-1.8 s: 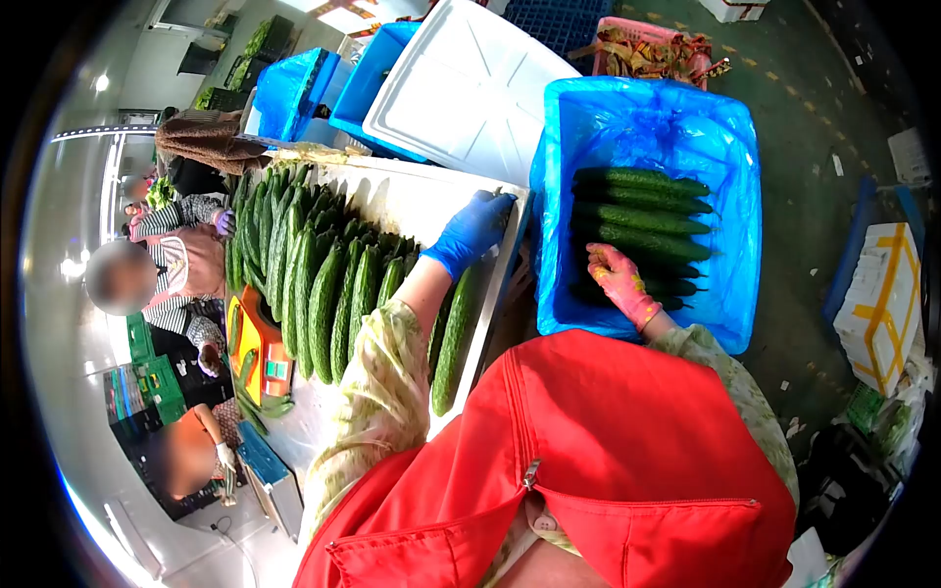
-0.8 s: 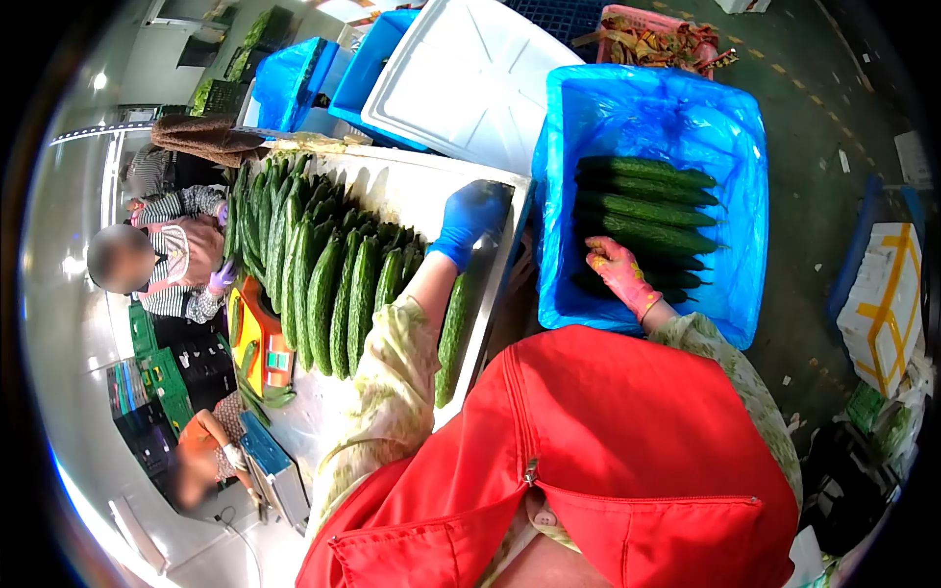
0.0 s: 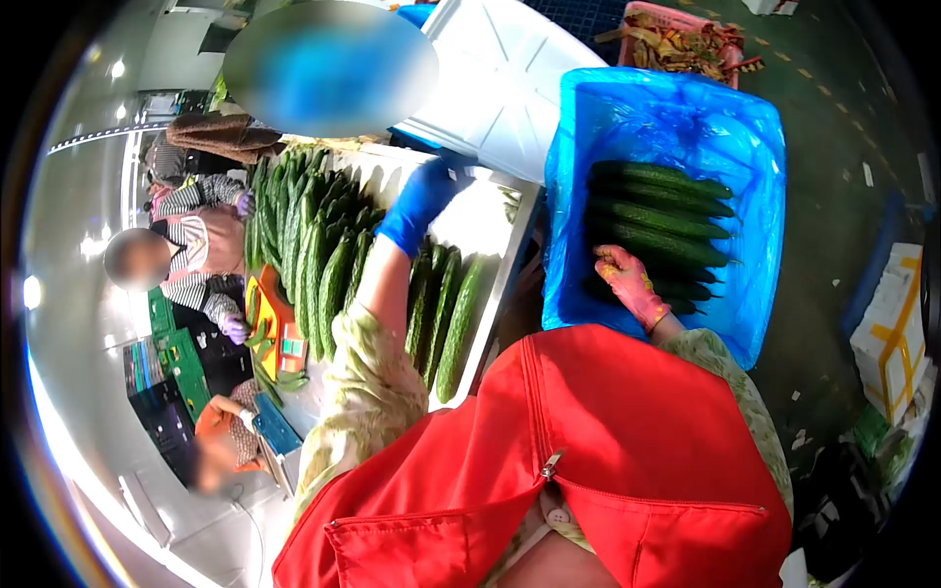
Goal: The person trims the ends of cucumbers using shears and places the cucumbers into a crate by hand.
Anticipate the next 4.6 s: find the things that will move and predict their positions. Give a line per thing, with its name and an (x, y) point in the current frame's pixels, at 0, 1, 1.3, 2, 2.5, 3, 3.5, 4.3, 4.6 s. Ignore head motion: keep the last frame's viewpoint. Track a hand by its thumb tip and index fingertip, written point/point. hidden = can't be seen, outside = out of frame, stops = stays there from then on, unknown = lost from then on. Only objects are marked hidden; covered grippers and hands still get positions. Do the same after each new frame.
left hand: (472, 175)/(475, 155) (517, 205)/(517, 197) (517, 214)/(522, 201) (521, 202)/(516, 200) (519, 209)/(520, 206) (512, 203)/(515, 204) (633, 123)/(595, 22) (463, 371)/(433, 355) (438, 374)/(419, 358)
right hand: (597, 265)/(596, 251) (604, 266)/(599, 255) (606, 264)/(602, 254) (607, 268)/(605, 257) (605, 267)/(604, 254) (598, 267)/(597, 251) (597, 265)/(595, 250) (477, 325)/(441, 274) (478, 321)/(448, 257)

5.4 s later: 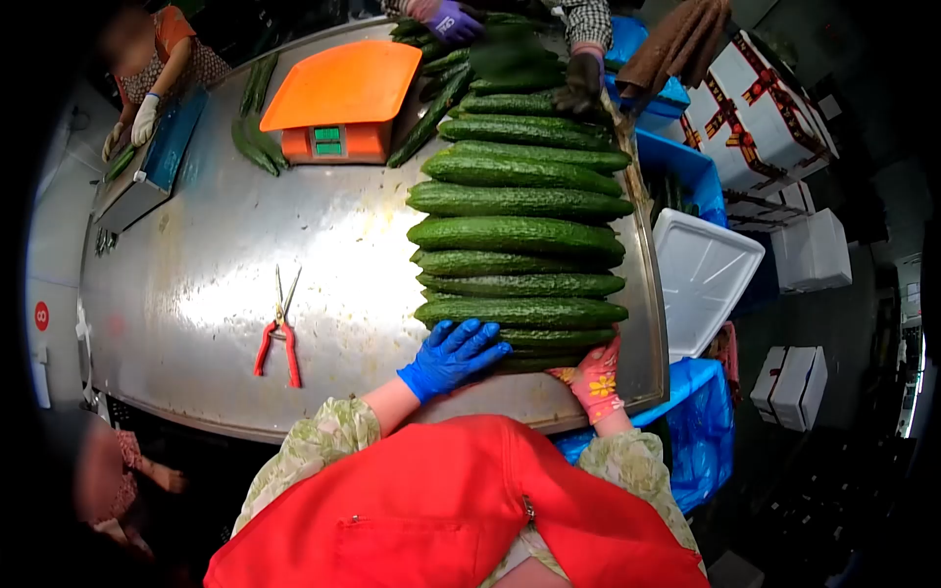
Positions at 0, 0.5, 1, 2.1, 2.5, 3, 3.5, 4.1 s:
row of green cucumbers: (519, 282) (523, 234) (521, 216) stops
bunch of green cucumbers: hidden hidden (522, 185) (531, 197) (535, 96) (525, 59) (510, 67) (510, 67)
left hand: (484, 356)/(508, 341) (490, 313)/(505, 288) (489, 291)/(502, 253) (458, 226)/(464, 165) (475, 118)/(475, 57) (490, 63)/(482, 32) (470, 155)/(451, 116) (524, 238)/(532, 164)
right hand: (544, 366)/(606, 318) (547, 319)/(604, 269) (552, 292)/(600, 243) (606, 203)/(621, 188) (616, 90)/(608, 90) (619, 121)/(630, 117) (629, 196)/(627, 193) (632, 234)/(644, 223)

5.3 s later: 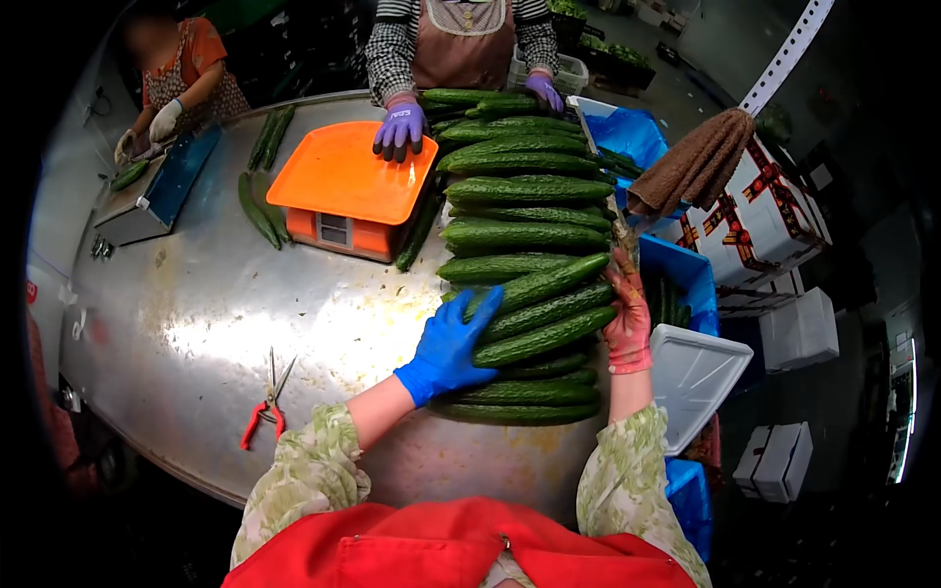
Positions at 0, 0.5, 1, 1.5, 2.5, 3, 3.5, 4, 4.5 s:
bunch of three cucumbers: (541, 309) (566, 187) (558, 163) (543, 174) (542, 177) (541, 179) hidden hidden hidden
small bunch of cucumbers: (518, 401) (518, 401) (518, 401) (518, 401) (514, 437) (535, 345) (547, 135) hidden hidden
green cucumber: hidden hidden hidden hidden hidden hidden (520, 375) (533, 385) (522, 412)
left hand: (493, 365)/(500, 286) (533, 221)/(558, 160) (518, 160)/(531, 139) (488, 176)/(495, 145) (464, 448)/(494, 412) (483, 359)/(541, 311) (519, 147)/(521, 103) (497, 402)/(519, 355) (475, 426)/(496, 387)
right hand: (617, 279)/(618, 253) (616, 156)/(622, 146) (567, 256)/(568, 221) (593, 256)/(602, 228) (544, 456)/(551, 408) (582, 374)/(575, 303) (571, 161)/(584, 121) (560, 399)/(575, 349) (554, 434)/(561, 391)

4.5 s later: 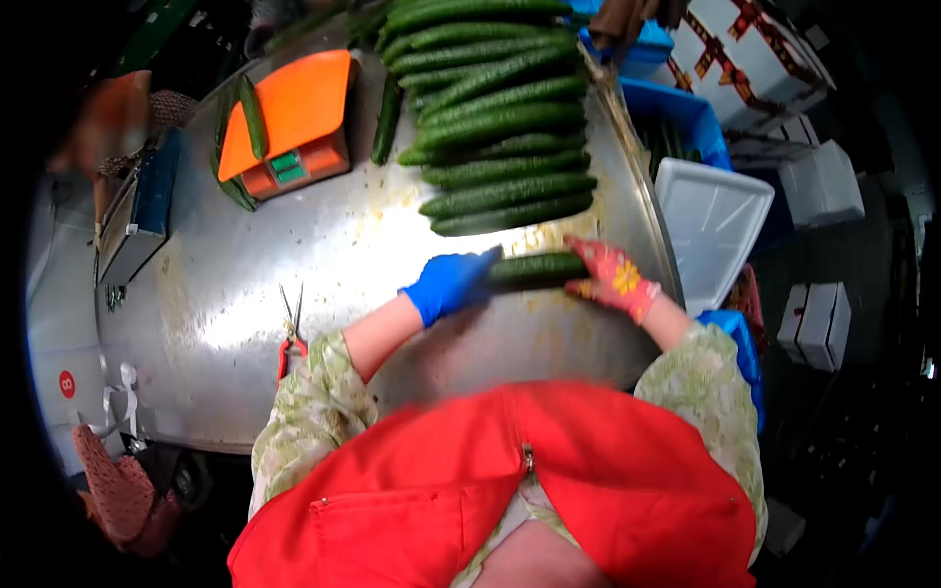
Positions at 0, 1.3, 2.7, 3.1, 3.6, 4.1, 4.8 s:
left hand: (487, 295)/(498, 249) (433, 214)/(418, 158) (636, 462)/(642, 444) (663, 428)/(665, 446) (652, 412)/(651, 427) (658, 410)/(660, 422) (669, 408)/(673, 424)
right hand: (571, 287)/(567, 238) (680, 184)/(696, 151) (676, 457)/(690, 448) (697, 414)/(701, 415) (699, 407)/(687, 411) (683, 422)/(678, 423) (686, 411)/(687, 402)

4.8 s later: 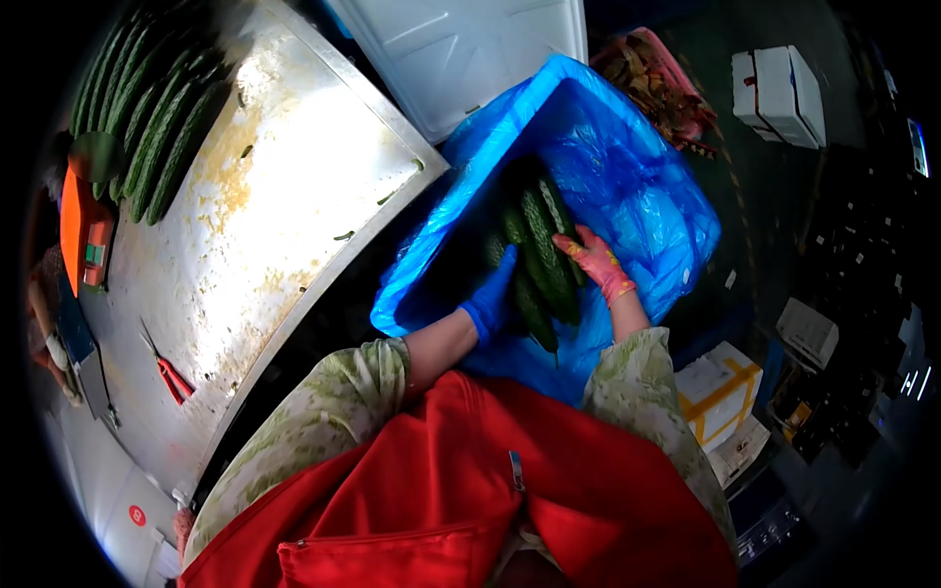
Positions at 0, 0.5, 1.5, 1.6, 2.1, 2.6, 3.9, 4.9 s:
bunch of long cucumbers: (541, 250) (537, 246) (566, 287) (572, 292) (497, 303) (202, 228) (219, 207) (219, 207)
pair of green cucumbers: hidden hidden hidden hidden hidden hidden (559, 258) (585, 261)
left hand: (514, 246)/(551, 263) (521, 252)/(532, 255) (568, 324)/(568, 295) (573, 338)/(572, 302) (470, 424)/(471, 328) (207, 241)/(250, 213) (199, 292)/(188, 266) (238, 336)/(230, 308)
right hand: (555, 239)/(570, 222) (554, 247)/(556, 228) (590, 324)/(579, 300) (592, 339)/(581, 312) (499, 435)/(528, 342) (177, 253)/(172, 215) (533, 298)/(556, 291) (559, 280)/(602, 279)

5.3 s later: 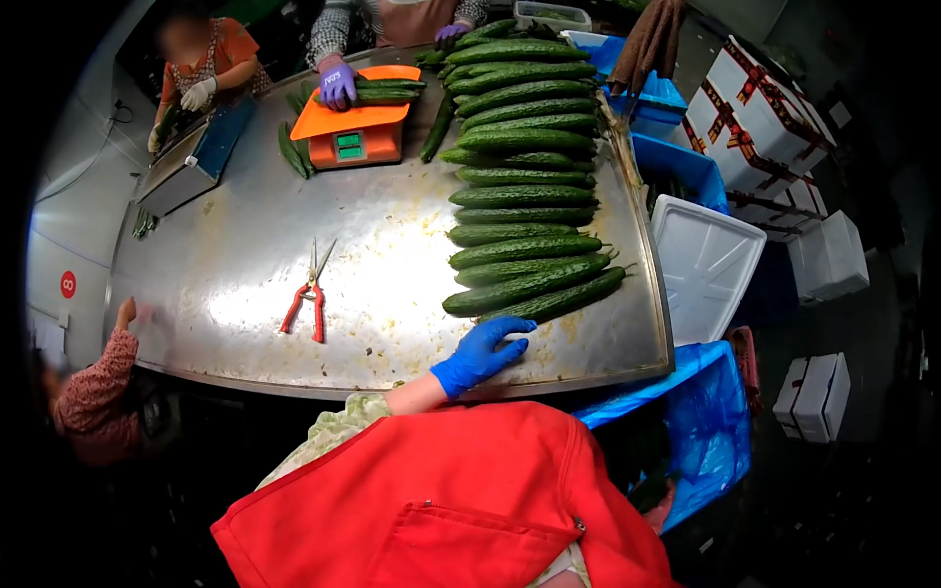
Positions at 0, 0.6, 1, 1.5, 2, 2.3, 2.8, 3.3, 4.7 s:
pair of green cucumbers: (624, 414) (530, 242) (526, 219) stops
handful of dark cucumbers: hidden hidden hidden (633, 450) (633, 450) (633, 450) (638, 448) (633, 449) (536, 200)
left hand: (524, 344)/(531, 327) (462, 309)/(467, 293) (463, 322)/(469, 306) (600, 398)/(612, 387) (636, 469)/(641, 465) (640, 464)/(639, 459) (634, 465)/(631, 464) (641, 430)/(643, 451) (550, 277)/(564, 291)
right hand: (670, 482)/(656, 477) (570, 285)/(550, 226) (638, 257)/(652, 225) (645, 473)/(645, 474) (668, 451)/(671, 459) (675, 461)/(670, 459) (662, 454)/(653, 459) (645, 445)/(639, 446) (667, 284)/(672, 261)

